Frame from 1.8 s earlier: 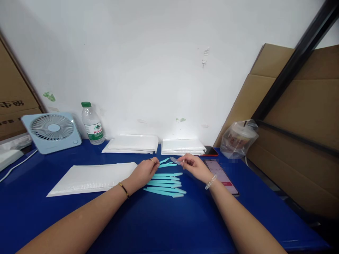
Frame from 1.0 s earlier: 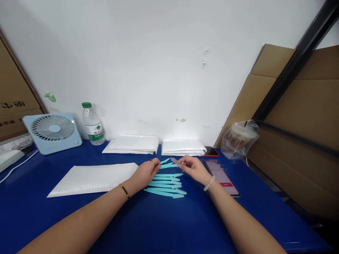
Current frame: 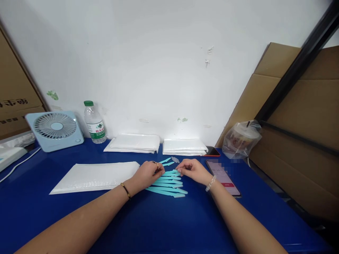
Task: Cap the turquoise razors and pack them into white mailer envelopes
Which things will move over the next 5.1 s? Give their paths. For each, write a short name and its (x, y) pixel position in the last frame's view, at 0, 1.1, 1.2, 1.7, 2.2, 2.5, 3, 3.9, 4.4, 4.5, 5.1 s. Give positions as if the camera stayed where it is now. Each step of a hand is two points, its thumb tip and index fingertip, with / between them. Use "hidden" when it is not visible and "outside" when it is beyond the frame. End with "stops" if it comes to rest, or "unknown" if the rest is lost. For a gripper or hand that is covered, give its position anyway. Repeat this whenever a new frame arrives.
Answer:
clear plastic razor cap: (175, 159) (182, 162) (183, 162) (181, 159) (178, 161) (179, 160) (179, 159) (181, 158) (178, 162) stops
left hand: (163, 170)/(162, 173) (156, 163)/(156, 166) stops
right hand: (178, 169)/(176, 169) (186, 161)/(185, 160) (185, 161)/(185, 160) (185, 157)/(185, 159) (182, 159)/(182, 161) stops

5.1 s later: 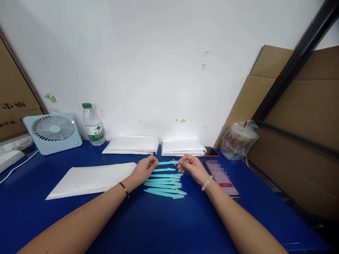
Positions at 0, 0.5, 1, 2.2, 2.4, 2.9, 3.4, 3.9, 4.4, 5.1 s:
bunch of turquoise razors: (165, 187) (165, 187) (165, 187) (165, 187) (165, 187) (165, 187) (165, 187) (167, 177) stops
left hand: (157, 162)/(157, 165) (156, 164)/(156, 166) (158, 170)/(158, 169) (156, 162)/(157, 166) (156, 162)/(157, 166) (156, 163)/(158, 166) (162, 170)/(162, 166) (165, 184)/(166, 165) (166, 188)/(167, 166) (166, 188)/(167, 166)
right hand: (181, 161)/(181, 163) (179, 163)/(174, 161) (180, 166)/(175, 162) (181, 163)/(178, 161) (177, 166)/(174, 162) (178, 165)/(175, 163) (175, 168)/(173, 168) (173, 190)/(167, 165) stops

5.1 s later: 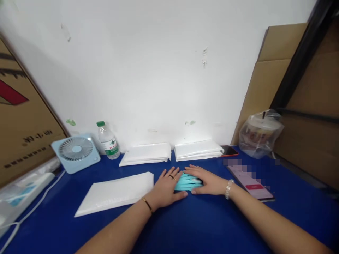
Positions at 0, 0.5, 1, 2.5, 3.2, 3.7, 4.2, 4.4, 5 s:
white mailer envelope: (117, 193) (117, 193) (118, 198) (145, 196) (139, 198) (153, 205) (155, 204) (154, 204) (153, 207)
bunch of turquoise razors: (188, 183) (179, 176) (181, 180) (181, 185) (183, 186) (189, 189) (197, 191) (194, 193) (193, 189)
left hand: (188, 196)/(185, 172) (178, 177)/(174, 159) (142, 208)/(146, 174) (168, 204)/(172, 178) (165, 202)/(168, 178) (188, 208)/(185, 179) (191, 212)/(188, 176) stops
right hand: (195, 196)/(184, 171) (186, 182)/(180, 168) (191, 183)/(186, 176) (195, 184)/(187, 180) (195, 185)/(187, 182) (192, 194)/(184, 183) (211, 202)/(199, 185) (204, 202)/(194, 186) (202, 194)/(193, 178)

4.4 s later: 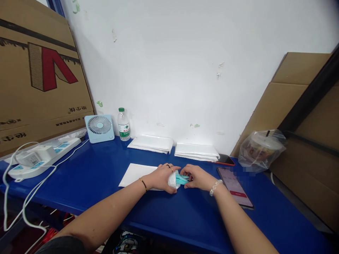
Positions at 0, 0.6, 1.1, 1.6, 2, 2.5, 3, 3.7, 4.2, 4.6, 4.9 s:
white mailer envelope: (148, 176) (147, 177) (146, 177) (145, 176) (146, 176) (146, 177) (161, 151) (168, 153) (139, 168) (148, 130) (153, 138)
bunch of turquoise razors: (182, 180) (182, 177) (179, 178) (177, 177) (176, 177) (177, 180) (177, 131) hidden hidden hidden hidden
left hand: (176, 195)/(182, 168) (176, 195)/(181, 167) (175, 194)/(181, 168) (175, 194)/(181, 167) (175, 193)/(180, 164) (171, 167)/(170, 169) (160, 130)/(161, 132) (168, 155)/(171, 150) (162, 162)/(170, 164) (139, 139)/(145, 138) (137, 142)/(142, 144)
right hand: (188, 189)/(183, 176) (188, 184)/(184, 170) (180, 186)/(177, 175) (178, 182)/(176, 175) (177, 182)/(175, 176) (182, 168)/(180, 167) (198, 150)/(193, 150) (178, 133)/(176, 133) (169, 151)/(167, 143) (169, 131)/(170, 135) (174, 142)/(175, 141)

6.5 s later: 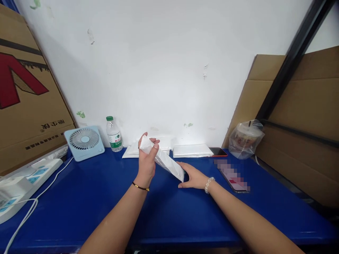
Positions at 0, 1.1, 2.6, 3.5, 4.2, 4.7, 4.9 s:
white mailer envelope: (164, 159) (115, 183) stops
turquoise razor: hidden hidden (176, 175) (175, 167) (175, 167) hidden hidden
turquoise razor: hidden hidden (165, 183) (165, 183) (174, 180) (177, 173) (175, 169)
left hand: (157, 145)/(146, 134) (152, 176)/(151, 155) (172, 175)/(169, 175) (172, 176)/(169, 174) (174, 180)/(171, 176) (174, 172)/(172, 174) (173, 171)/(171, 170)
right hand: (181, 188)/(177, 162) (181, 187)/(175, 173) (187, 175)/(188, 175) (187, 172)/(189, 172) (189, 168)/(188, 167) (184, 173)/(184, 175) (188, 167)/(189, 168)

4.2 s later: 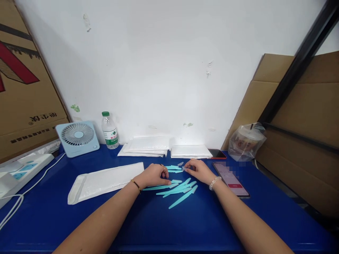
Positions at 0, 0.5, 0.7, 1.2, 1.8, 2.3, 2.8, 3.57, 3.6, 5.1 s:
turquoise razor: (169, 182) (173, 174) (172, 170) hidden hidden hidden hidden hidden hidden hidden
turquoise razor: (158, 188) (158, 188) (158, 188) (172, 178) (174, 175) (171, 170) hidden hidden hidden hidden
turquoise razor: hidden hidden hidden (174, 190) (174, 190) (177, 190) (175, 188) (170, 170) (170, 170) hidden
turquoise razor: hidden hidden hidden hidden hidden hidden hidden (181, 187) (181, 187) (171, 169)
left hand: (170, 182)/(167, 177) (170, 174)/(168, 176) (169, 172)/(167, 171) (172, 181)/(169, 180) (174, 178)/(172, 177) (177, 193)/(172, 184) (176, 193)/(172, 188) (168, 171)/(166, 169) stops
right hand: (186, 170)/(185, 168) (180, 175)/(181, 176) (185, 168)/(186, 170) (182, 175)/(180, 174) (179, 174)/(180, 177) (185, 169)/(184, 167) (183, 176)/(182, 174) (187, 169)/(185, 168) stops

